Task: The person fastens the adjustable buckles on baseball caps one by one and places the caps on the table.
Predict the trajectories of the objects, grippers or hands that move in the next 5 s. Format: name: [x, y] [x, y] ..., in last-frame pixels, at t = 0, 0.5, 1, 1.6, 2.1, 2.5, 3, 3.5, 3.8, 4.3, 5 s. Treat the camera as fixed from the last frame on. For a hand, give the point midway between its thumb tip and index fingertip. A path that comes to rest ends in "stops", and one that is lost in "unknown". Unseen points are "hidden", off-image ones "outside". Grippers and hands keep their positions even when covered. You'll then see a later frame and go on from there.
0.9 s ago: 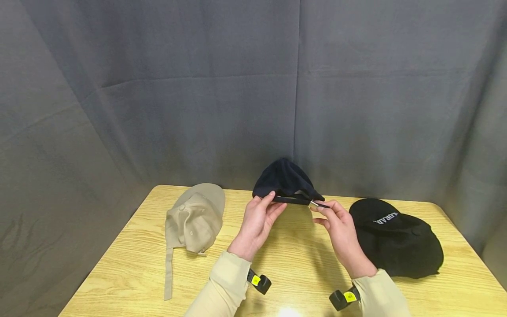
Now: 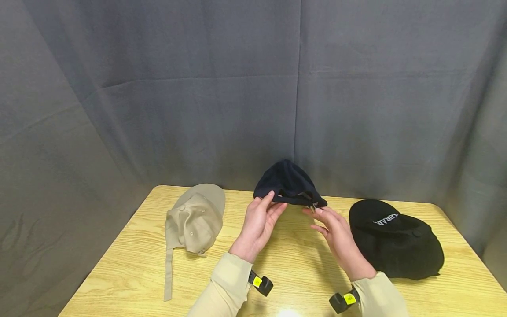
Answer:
navy baseball cap with white logo: [287, 181] [286, 182] [288, 184] [290, 184] [295, 184] [295, 184] [294, 185] [294, 185] [297, 187] [299, 192] [306, 201]
right hand: [309, 204] [311, 200] [318, 200] [315, 204] [318, 202] [319, 202] [320, 202] [321, 202] [325, 202] [327, 198] [330, 197]

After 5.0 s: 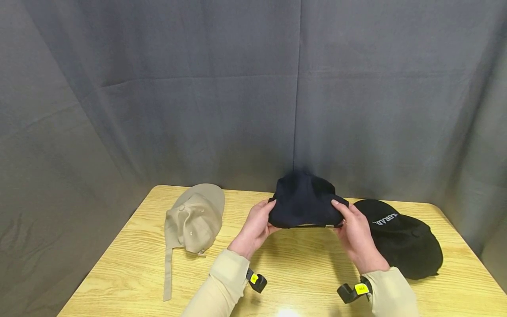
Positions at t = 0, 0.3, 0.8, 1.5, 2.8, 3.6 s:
navy baseball cap with white logo: [306, 201] [307, 208] [309, 215] [311, 226] [309, 232] [308, 233]
left hand: [279, 198] [282, 205] [285, 211] [288, 225] [283, 222] unknown
right hand: [330, 197] [330, 205] [332, 212] [338, 215] [332, 214] unknown

